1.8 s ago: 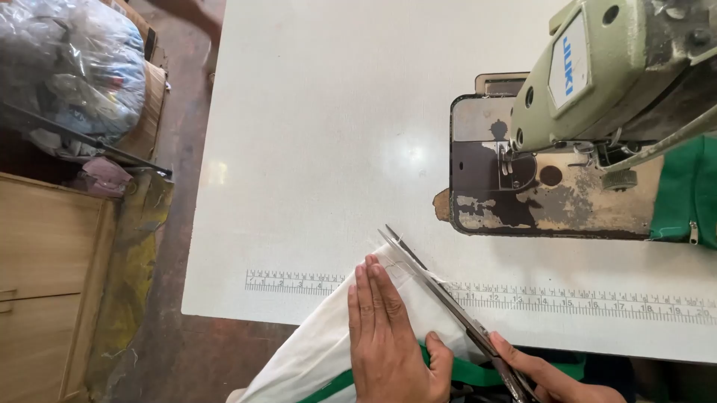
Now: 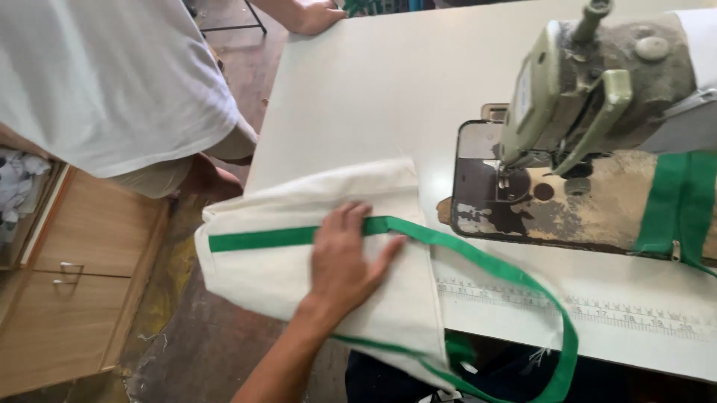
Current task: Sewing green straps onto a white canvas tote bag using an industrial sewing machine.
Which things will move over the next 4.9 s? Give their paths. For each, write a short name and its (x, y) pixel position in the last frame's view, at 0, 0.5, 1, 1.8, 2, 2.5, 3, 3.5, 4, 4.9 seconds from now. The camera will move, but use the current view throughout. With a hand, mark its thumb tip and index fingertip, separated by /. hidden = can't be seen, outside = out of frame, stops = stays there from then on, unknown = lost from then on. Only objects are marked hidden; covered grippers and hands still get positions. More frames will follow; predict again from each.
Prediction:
white canvas tote bag with green straps: (325, 257) (325, 256) (186, 15) (330, 248) (325, 257) (292, 243) (256, 249) (320, 241) (388, 246) (355, 271)
left hand: (409, 250)/(373, 212) (348, 198)/(330, 166) (181, 154)/(210, 92) (312, 176)/(314, 164) (156, 150)/(159, 132) (378, 195)/(382, 169) (355, 216)/(346, 166) (471, 192)/(480, 148) (407, 203)/(409, 195) (401, 167)/(419, 172)

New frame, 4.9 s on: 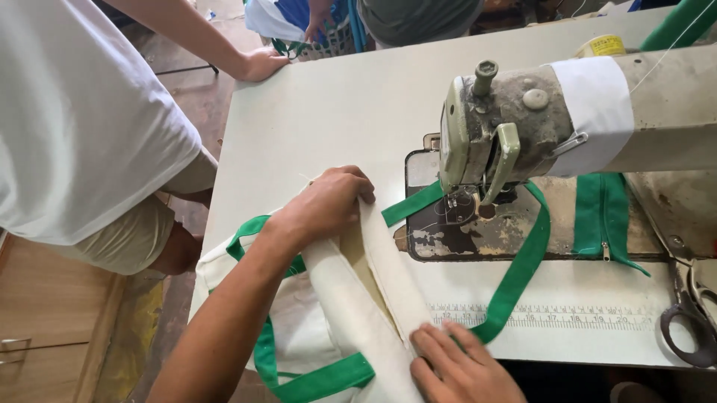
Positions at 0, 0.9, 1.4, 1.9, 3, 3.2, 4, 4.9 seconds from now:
white canvas tote bag with green straps: (319, 313) (350, 296) (351, 296) (345, 303) (363, 307) (360, 301) (346, 298) (349, 300)
left hand: (352, 203)/(371, 205) (421, 235)/(418, 213) (396, 217)/(414, 197) (382, 246)/(415, 216) (434, 208)/(429, 204) (430, 212)/(439, 201) (423, 209)/(435, 203) (421, 205)/(428, 203)
right hand: (429, 362)/(430, 363) (445, 259)/(459, 224) (418, 286)/(418, 230) (425, 351)/(453, 304) (475, 308)/(471, 285) (452, 300)/(465, 285) (456, 308)/(466, 305) (455, 313)/(464, 302)

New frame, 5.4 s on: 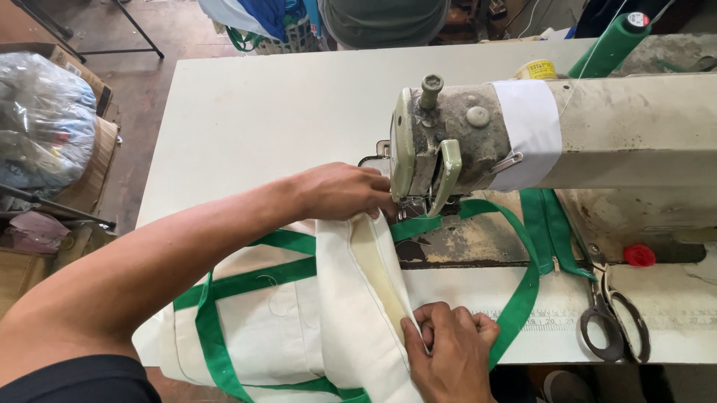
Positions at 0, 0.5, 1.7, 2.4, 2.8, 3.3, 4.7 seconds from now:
white canvas tote bag with green straps: (297, 313) (294, 312) (284, 309) (313, 288) (312, 291) (317, 284) (312, 293)
left hand: (377, 212)/(391, 212) (376, 224)/(394, 223) (374, 279)/(361, 227) (408, 260)/(390, 173) (380, 236)/(394, 216) (386, 223)/(383, 219) (413, 322)/(419, 281)
right hand: (406, 323)/(416, 325) (410, 335)/(413, 327) (378, 307)/(369, 259) (407, 291)/(402, 234) (407, 292)/(406, 234) (411, 290)/(395, 237) (534, 260)/(556, 248)

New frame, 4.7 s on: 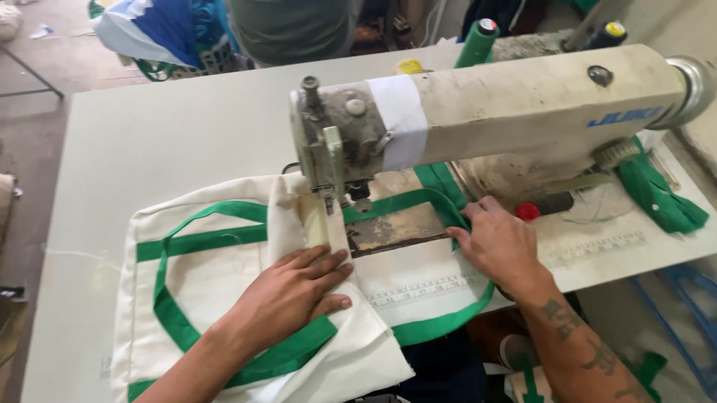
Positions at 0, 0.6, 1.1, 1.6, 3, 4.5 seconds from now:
green zipper panel: (446, 196) (434, 220) (464, 248) hidden (322, 279) (327, 284)
left hand: (348, 303)/(350, 266) (312, 297)/(279, 308) (401, 260)/(393, 265) (318, 275)/(298, 275) (320, 255)/(309, 228) (320, 244)/(314, 204)
right hand: (448, 229)/(465, 216) (447, 240)/(449, 213) (479, 294)/(488, 294) unknown

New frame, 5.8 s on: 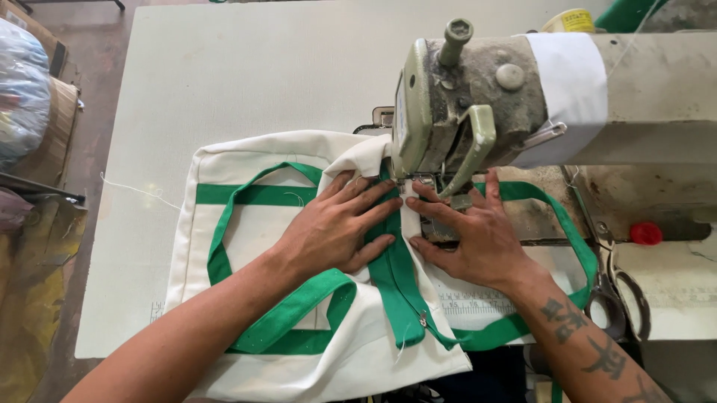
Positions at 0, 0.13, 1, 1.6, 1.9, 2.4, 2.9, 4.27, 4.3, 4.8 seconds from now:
white canvas tote bag with green straps: (303, 269) (301, 272) (300, 274) (300, 277) (300, 276) (296, 258) (313, 257) (301, 274) (302, 272) (299, 265)
green zipper panel: (398, 269) (394, 267) (393, 264) (392, 271) (392, 269) (369, 284) (379, 272) (394, 268) (395, 269) (395, 261)
left hand: (397, 236)/(402, 201) (396, 238)/(403, 207) (393, 237)/(395, 202) (394, 240)/(395, 208) (394, 239)/(397, 207) (385, 252)/(402, 232) (402, 254)/(413, 226) (397, 253)/(405, 225) stops
right hand: (418, 242)/(407, 200) (413, 252)/(404, 214) (407, 286)/(405, 220) (408, 289)/(407, 221) (410, 289)/(407, 222) (615, 353)/(611, 330) (614, 337)/(591, 320) (426, 188)/(466, 184) (444, 193)/(474, 188) (708, 249)/(708, 221)

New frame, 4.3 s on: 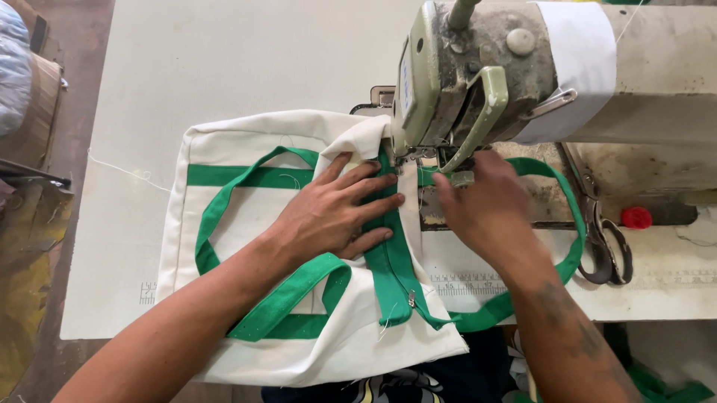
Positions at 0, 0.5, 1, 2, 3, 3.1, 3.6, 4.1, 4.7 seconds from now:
white canvas tote bag with green straps: (297, 249) (294, 242) (293, 255) (295, 252) (296, 266) (298, 267) (298, 255) stops
green zipper panel: (390, 249) (390, 241) (388, 245) (391, 240) (398, 269) (401, 262) (389, 260) (386, 257) (389, 247)
left hand: (392, 231)/(401, 201) (391, 232)/(402, 199) (391, 239)/(401, 203) (392, 253)/(398, 218) outside outside (390, 360)/(406, 308) (377, 358)/(402, 326) (415, 307)/(399, 294)
right hand: (440, 171)/(470, 168) (694, 230)/(694, 203) unknown

